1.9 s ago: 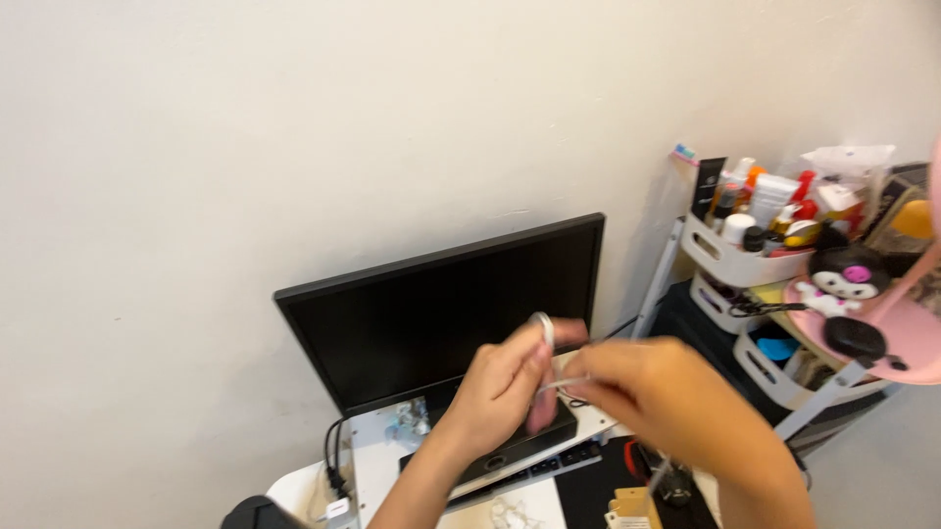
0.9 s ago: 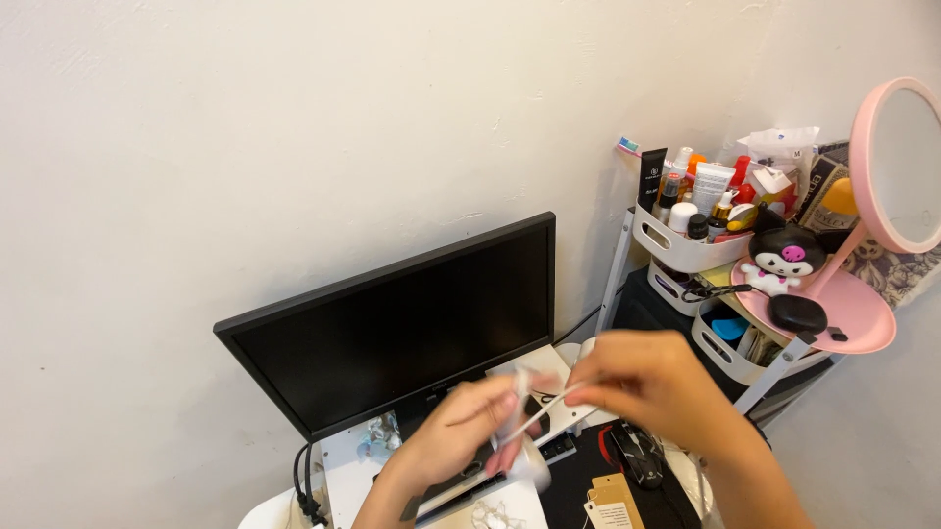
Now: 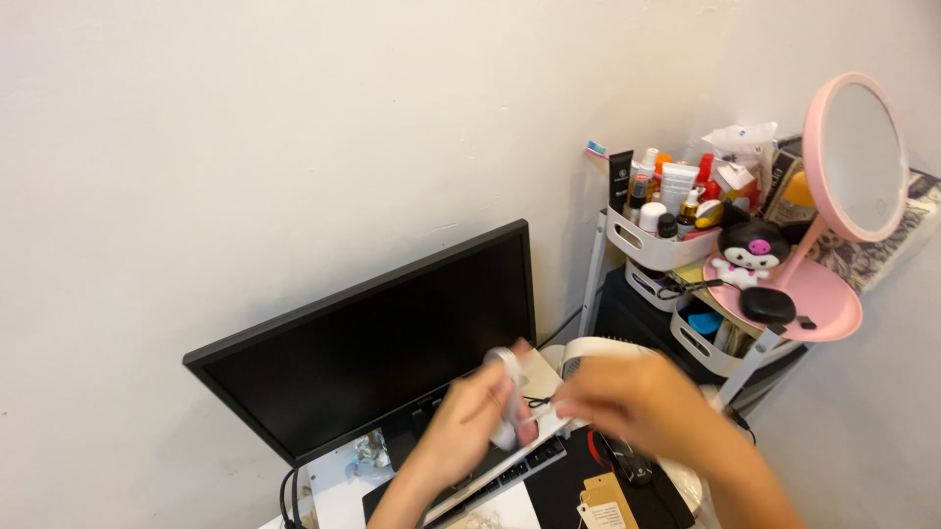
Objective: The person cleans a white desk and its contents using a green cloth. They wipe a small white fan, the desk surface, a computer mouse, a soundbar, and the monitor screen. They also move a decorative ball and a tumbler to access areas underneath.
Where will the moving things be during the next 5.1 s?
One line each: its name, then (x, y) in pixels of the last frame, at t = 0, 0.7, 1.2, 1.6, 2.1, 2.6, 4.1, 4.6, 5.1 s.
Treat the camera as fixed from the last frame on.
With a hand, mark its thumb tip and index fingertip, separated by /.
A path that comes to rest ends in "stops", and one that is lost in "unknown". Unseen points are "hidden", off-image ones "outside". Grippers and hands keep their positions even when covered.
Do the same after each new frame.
white charger with cable: (506, 404) (518, 404) (562, 459) (589, 430) (620, 356) (640, 320) (619, 270) hidden hidden
left hand: (512, 381)/(523, 411) (518, 361)/(533, 333) (580, 429)/(600, 448) (584, 403)/(596, 400) (604, 321)/(619, 312) (620, 297)/(629, 288) (579, 330)/(581, 316) (555, 402)/(564, 395) (545, 421)/(556, 417)
right hand: (561, 412)/(564, 410) (549, 436)/(530, 411) (573, 435)/(587, 370) (603, 395)/(587, 388) (609, 397)/(604, 353) (659, 320)/(660, 308) (634, 269)/(635, 267) (652, 269)/(674, 266) (634, 271)/(650, 268)

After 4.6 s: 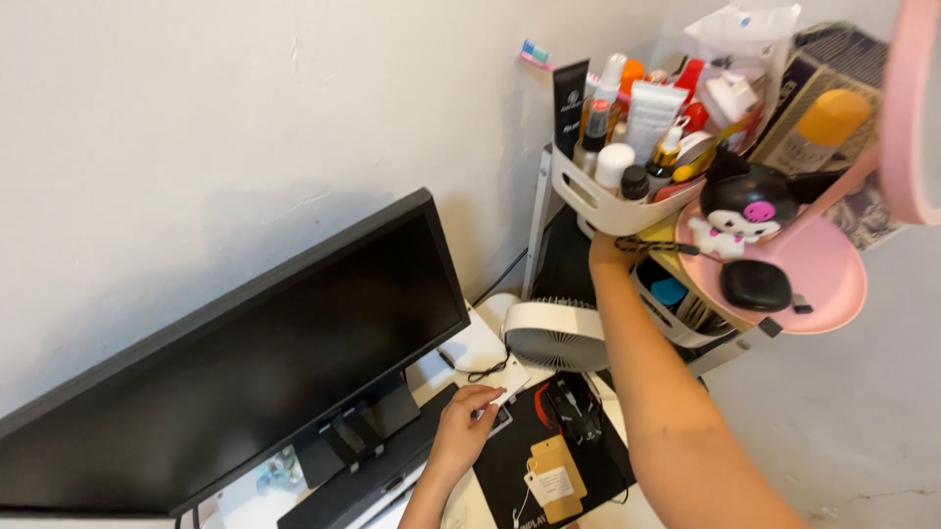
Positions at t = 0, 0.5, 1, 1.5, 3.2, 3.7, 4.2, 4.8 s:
small white desk fan: (556, 336) (556, 336) (556, 336) (549, 336) outside hidden hidden outside
left hand: (493, 405)/(505, 392) (482, 428)/(495, 418) (462, 464)/(475, 450) (472, 474)/(485, 459) outside unknown
right hand: (610, 213)/(637, 206) (589, 220)/(609, 212) (545, 318)/(534, 297) (564, 335)/(560, 303) outside outside outside outside

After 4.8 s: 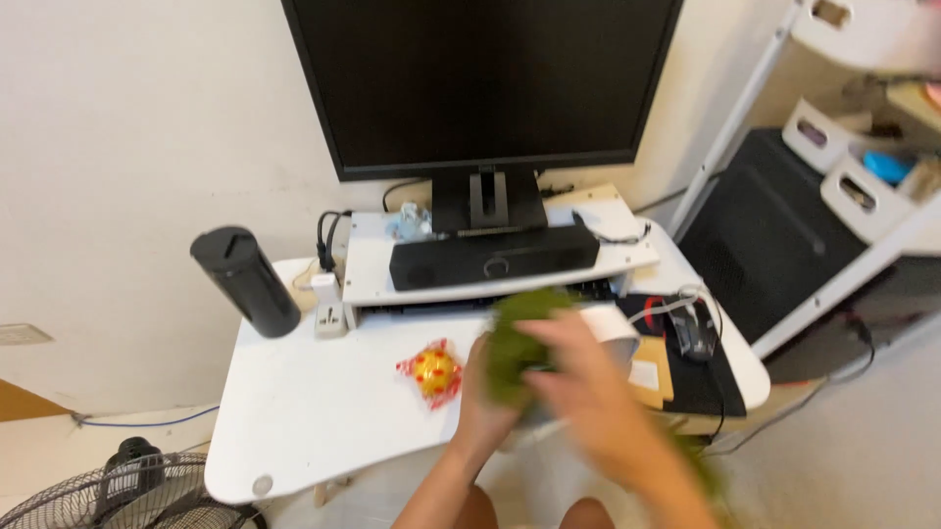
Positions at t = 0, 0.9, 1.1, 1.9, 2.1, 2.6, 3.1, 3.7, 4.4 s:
small white desk fan: (600, 345) (615, 384) (615, 382) (615, 384) (528, 394) (587, 372) (563, 396) (561, 391) (597, 374)
green cloth: (522, 338) (558, 365) (570, 454) (568, 375) (564, 424) (500, 413) (596, 418) (682, 420) (600, 461)
left hand: (549, 377)/(520, 345) (546, 400)/(526, 374) (539, 397)/(522, 374) (548, 409)/(528, 377) (534, 435)/(494, 381) (511, 431)/(508, 407) (542, 443)/(512, 401) (485, 394)/(494, 382) (524, 411)/(561, 414)
right hand: (567, 370)/(559, 326) (545, 397)/(525, 363) (536, 398)/(524, 356) (545, 424)/(527, 381) (567, 369)/(554, 341) (505, 437)/(493, 415) (651, 330)/(629, 318) (722, 396)/(728, 378) (590, 492)/(572, 455)

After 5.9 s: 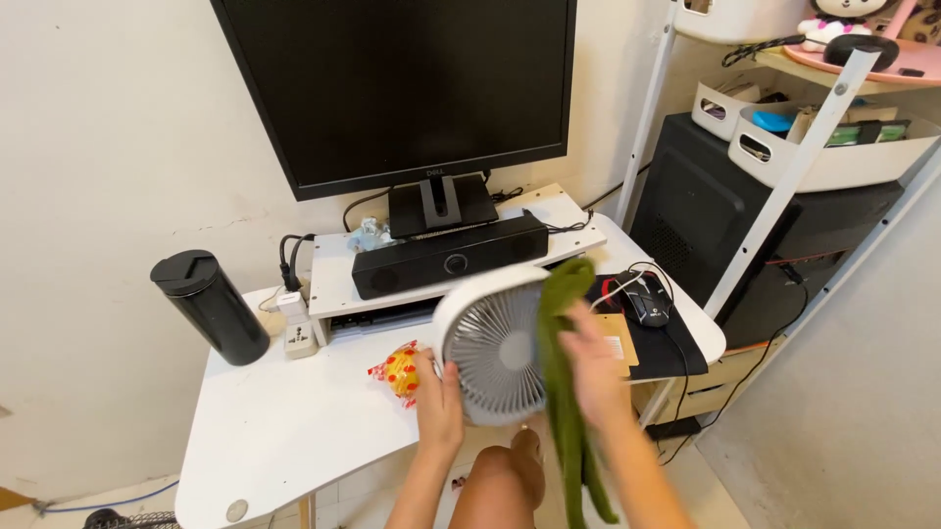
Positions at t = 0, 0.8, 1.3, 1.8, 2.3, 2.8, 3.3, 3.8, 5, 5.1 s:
small white desk fan: (503, 348) (503, 356) (493, 345) (486, 355) (503, 350) (500, 341) (475, 346) (487, 342) (532, 417) (520, 422)
green cloth: (565, 360) (553, 333) (518, 414) (515, 304) (533, 402) (471, 373) (511, 364) (484, 420) (630, 404) (538, 451)
left hand: (447, 363)/(445, 358) (449, 370)/(452, 374) (440, 366)/(441, 361) (448, 372)/(445, 362) (441, 367)/(441, 353) (437, 374)/(441, 362) (437, 374)/(444, 357) (426, 374)/(436, 368) (459, 425)/(470, 405) (464, 419)/(470, 403)
right hand: (569, 340)/(572, 304) (561, 335)/(559, 328) (527, 414)/(519, 402) (520, 316)/(523, 307) (548, 396)/(540, 386) (464, 400)/(455, 368) (520, 322)/(509, 294) (495, 433)/(476, 430) (668, 364)/(639, 364) (555, 398)/(518, 387)

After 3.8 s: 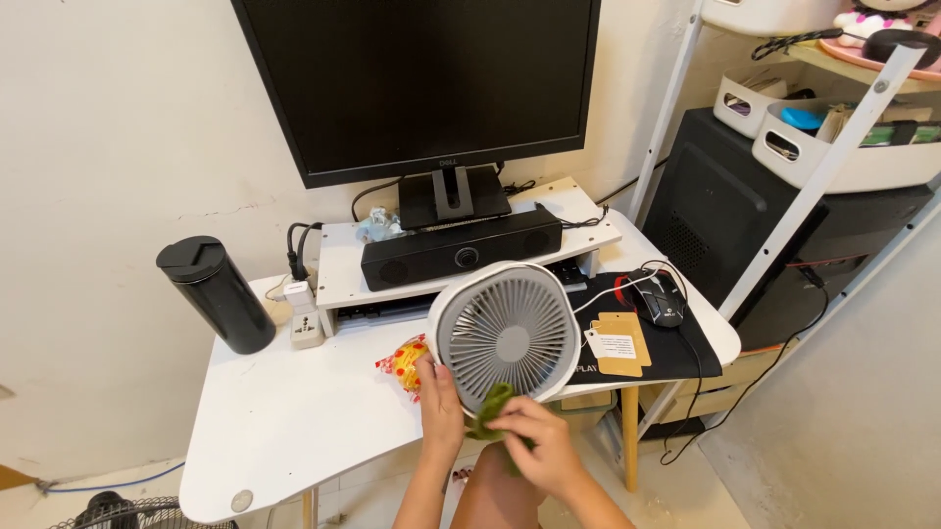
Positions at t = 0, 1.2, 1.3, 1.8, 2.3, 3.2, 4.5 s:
small white desk fan: (504, 336) (551, 415) (538, 419) (521, 412) (531, 400) (511, 324) (669, 27)
green cloth: (497, 414) (654, 404) (555, 449) (521, 401) (640, 479) (729, 453) outside
left hand: (439, 366)/(447, 360) (470, 419)/(482, 399) (476, 413)/(481, 397) (458, 423)/(465, 408) (462, 415)/(465, 404) (461, 376)/(437, 337) (692, 277)/(680, 255)
right hand: (507, 428)/(488, 425) (696, 364)/(664, 363) (574, 395)/(535, 383) (519, 382)/(518, 346) (665, 424)/(635, 406) (775, 395)/(755, 366) outside

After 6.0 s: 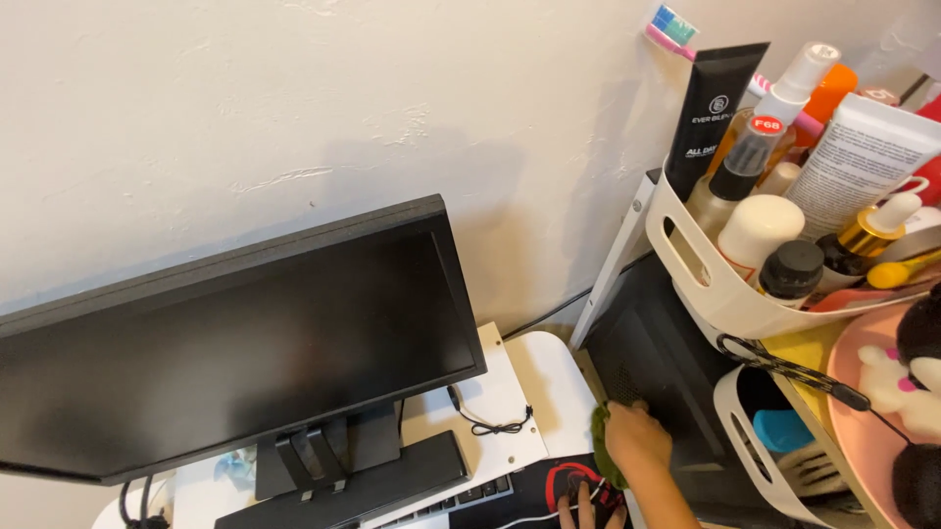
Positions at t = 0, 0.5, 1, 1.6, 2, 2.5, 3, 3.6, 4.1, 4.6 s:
green cloth: (603, 438) (583, 401) (581, 390) (582, 433) (601, 450) (561, 440) (517, 357) (504, 416) (462, 405) (443, 440)
short black cable: (493, 423) (493, 423) (493, 423) (488, 413) (561, 413) hidden hidden hidden hidden hidden
right hand: (614, 414)/(610, 422) (552, 415)/(516, 400) (589, 429)/(578, 395) (547, 454)/(521, 394) (546, 445)/(549, 444) (543, 467)/(517, 439) (524, 390)/(510, 357) (517, 459)/(492, 409) (398, 426)/(379, 436) (418, 385)/(419, 396)

